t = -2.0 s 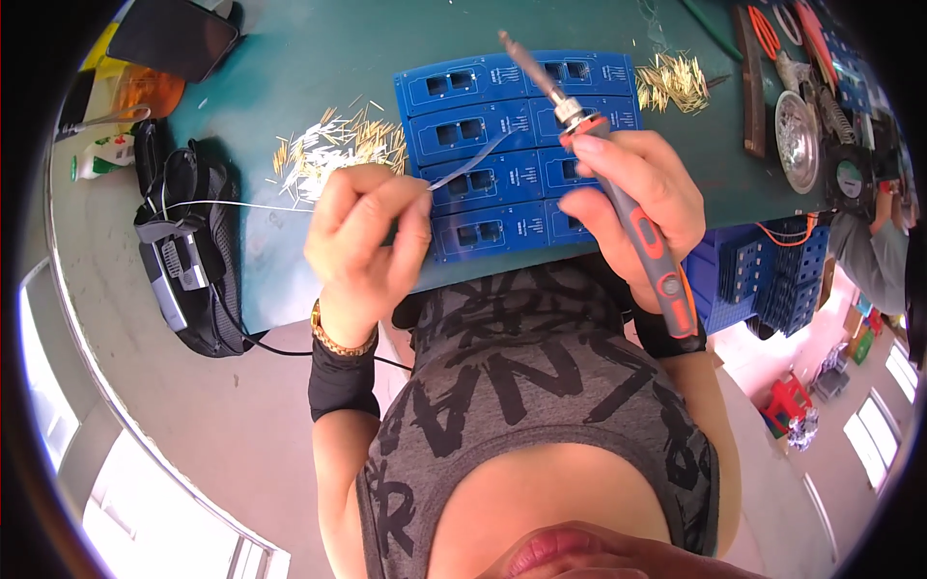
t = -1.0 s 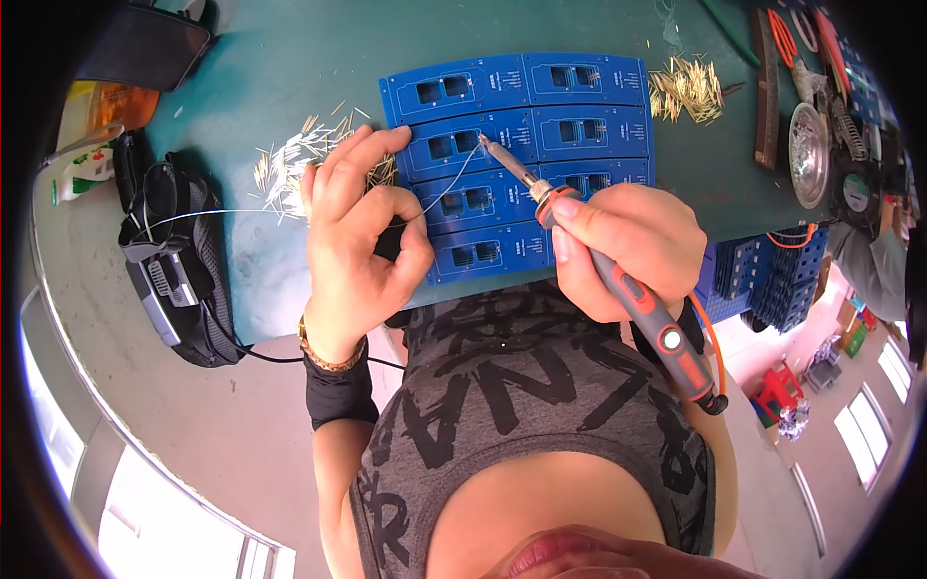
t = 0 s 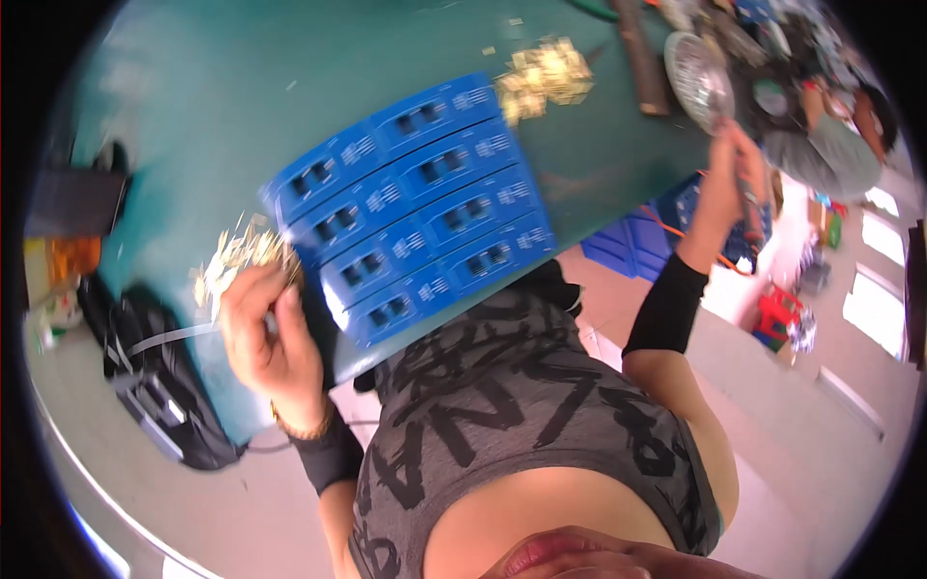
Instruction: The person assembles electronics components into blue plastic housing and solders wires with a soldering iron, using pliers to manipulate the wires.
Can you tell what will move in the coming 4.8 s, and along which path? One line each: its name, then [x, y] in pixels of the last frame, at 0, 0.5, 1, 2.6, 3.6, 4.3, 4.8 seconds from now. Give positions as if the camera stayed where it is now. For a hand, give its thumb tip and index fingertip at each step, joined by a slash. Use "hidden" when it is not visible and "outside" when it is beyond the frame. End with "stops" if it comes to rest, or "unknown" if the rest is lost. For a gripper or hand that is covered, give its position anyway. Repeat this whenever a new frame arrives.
grey and red soldering iron: [744, 188] [575, 223] [492, 268] [477, 272] [460, 317] [484, 259] [467, 225]
thin silver solder wire: [196, 330] [197, 328] [202, 324] [200, 325] [199, 327] [194, 341] [183, 296]
left hand: [278, 287]/[275, 273] [302, 290]/[295, 287] [311, 286]/[305, 284] [312, 287]/[305, 287] [311, 298]/[306, 300] [293, 290]/[285, 293] [300, 214]/[291, 214]
right hand: [723, 131]/[728, 126] [543, 222]/[540, 183] [458, 252]/[428, 233] [443, 256]/[417, 246] [419, 295]/[401, 293] [451, 241]/[423, 222] [409, 196]/[384, 179]

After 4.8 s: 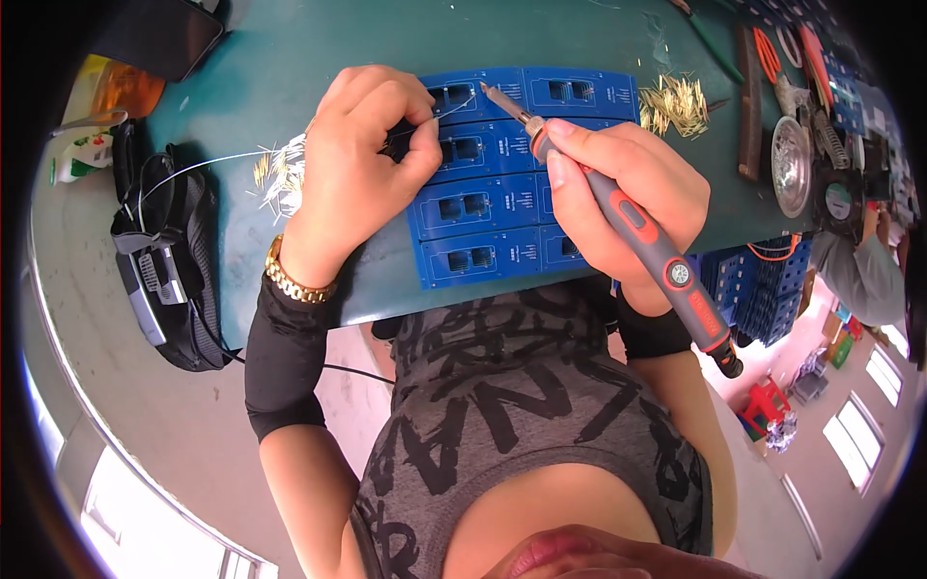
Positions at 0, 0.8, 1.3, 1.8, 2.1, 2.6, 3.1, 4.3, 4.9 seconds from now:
grey and red soldering iron: [611, 203] [621, 212] [586, 223] [578, 230] [574, 233] [570, 212] [572, 220] [582, 204] [707, 197]
thin silver solder wire: [253, 153] [255, 145] [254, 147] [243, 153] [239, 155] [235, 154] [231, 153] [239, 148] [216, 119]
left hand: [421, 126]/[417, 120] [418, 131]/[412, 128] [416, 132]/[413, 130] [425, 126]/[422, 123] [430, 115]/[421, 112] [417, 108]/[410, 103] [419, 118]/[409, 113] [426, 101]/[414, 95] [362, 69]/[350, 67]
right hand: [562, 153]/[555, 125] [567, 161]/[560, 129] [527, 174]/[528, 147] [526, 173]/[524, 151] [526, 183]/[521, 160] [525, 157]/[511, 123] [534, 165]/[518, 136] [528, 150]/[516, 117] [678, 161]/[695, 131]

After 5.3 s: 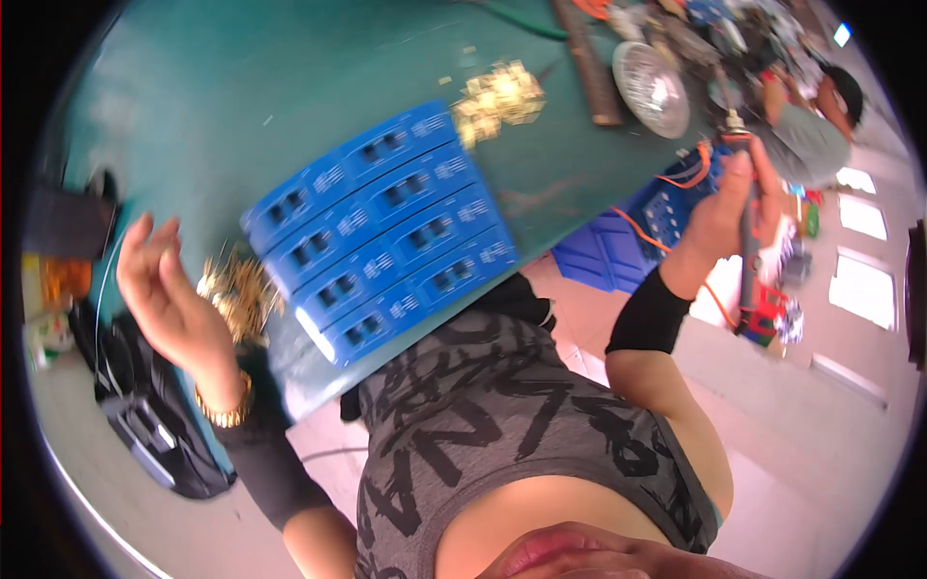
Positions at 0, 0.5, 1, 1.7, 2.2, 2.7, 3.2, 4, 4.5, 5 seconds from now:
grey and red soldering iron: [747, 195] [753, 144] [745, 107] [701, 55] stops
thin silver solder wire: [109, 268] [121, 296] stops
blue circuit board panel: [382, 234] [382, 234] [382, 234] [358, 253] [369, 246] [366, 241] [365, 241] [361, 247] [366, 272] [372, 263]
left hand: [161, 252]/[162, 237] [189, 273]/[181, 268] [268, 318]/[238, 297] [298, 325]/[245, 282] [274, 330]/[248, 268] [274, 294]/[226, 232] [247, 256]/[234, 222] [223, 280]/[225, 224] [239, 268]/[249, 243] [205, 254]/[240, 240]
right hand: [727, 151]/[739, 139] [738, 103]/[733, 99] [710, 76]/[705, 67] [490, 208]/[458, 162] [446, 183]/[440, 140] [447, 184]/[433, 130] [442, 168]/[424, 108] [435, 140]/[416, 91] [438, 149]/[421, 110] [475, 159]/[407, 122]

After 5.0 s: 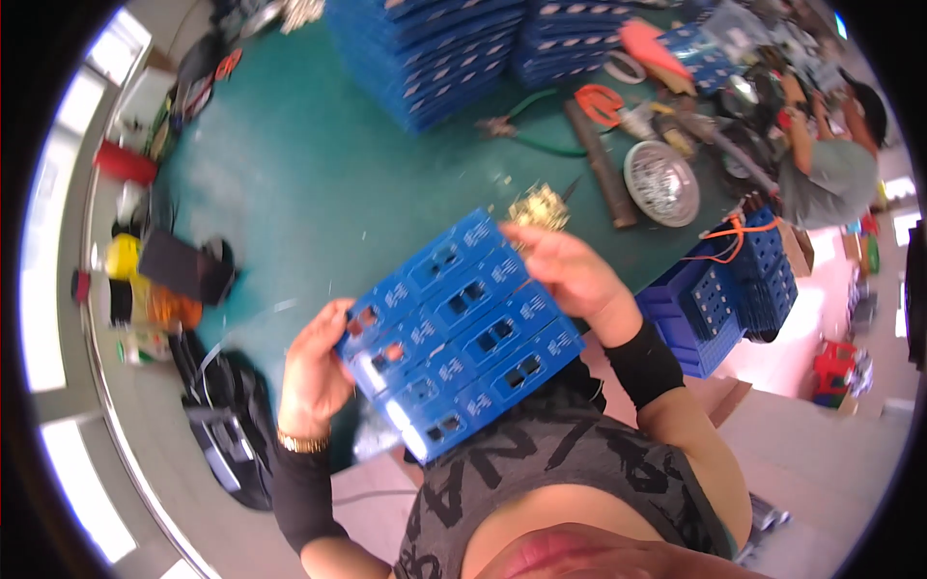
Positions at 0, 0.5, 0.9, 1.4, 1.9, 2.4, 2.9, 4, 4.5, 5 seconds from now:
blue circuit board panel: [461, 331] [503, 264] outside outside outside stops
left hand: [337, 310]/[363, 306] [341, 359]/[377, 350] [438, 373]/[439, 362] unknown
right hand: [529, 263]/[485, 236] [626, 248]/[597, 210] [701, 4]/outside outside outside outside outside [702, 315]/[711, 327] [694, 315]/[696, 305] [731, 314]/[734, 310]

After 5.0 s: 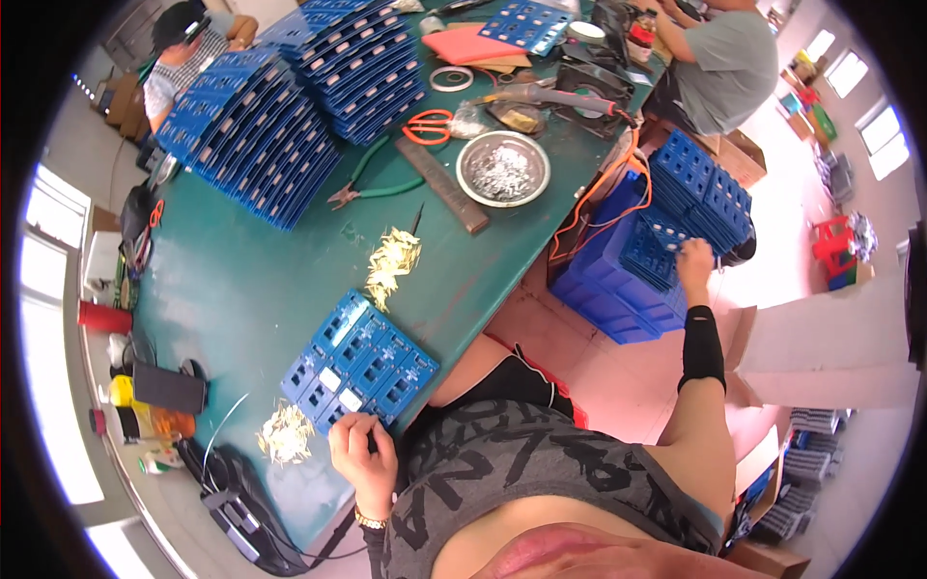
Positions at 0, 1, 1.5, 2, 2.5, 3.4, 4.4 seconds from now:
blue circuit board panel: [663, 237] [379, 386] [377, 373] [374, 377] [374, 379] [363, 376] [363, 376]
left hand: [373, 428]/[371, 421] [320, 420]/[284, 400] [327, 400]/[292, 394] [332, 407]/[293, 400] [282, 407]/[278, 408] [251, 411]/[249, 399] [258, 416]/[259, 417]
right hand: [684, 252]/[686, 247] [391, 313]/[381, 305] [386, 310]/[382, 285] [379, 311]/[361, 293] [394, 339]/[364, 307] [365, 460]/[331, 435] [378, 312]/[366, 297]

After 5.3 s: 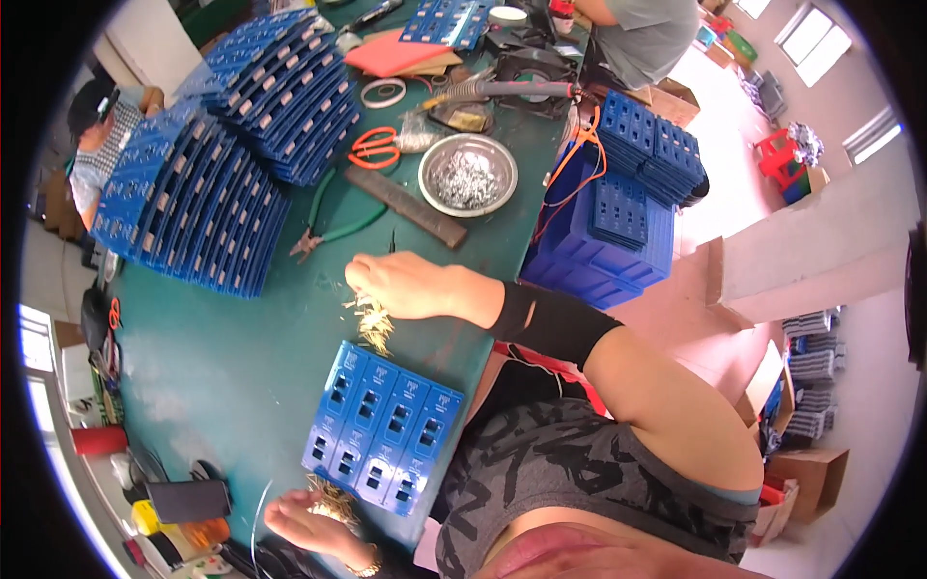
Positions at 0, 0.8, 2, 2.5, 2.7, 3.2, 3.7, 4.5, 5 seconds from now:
left hand: [277, 503]/[282, 497] [305, 475]/[304, 469] [313, 441]/[310, 444] [322, 457]/[310, 435] [323, 467]/[308, 436] [302, 470]/[283, 458] [312, 475]/[304, 471] [287, 479]/[284, 473] [310, 447]/[294, 437]
right hand: [366, 296]/[365, 287] [370, 271]/[364, 267] [318, 371]/[316, 366] [334, 366]/[332, 362] [318, 383]/[311, 381] [335, 373]/[331, 369] [339, 374]/[333, 371] [362, 265]/[362, 258] [352, 258]/[346, 255]

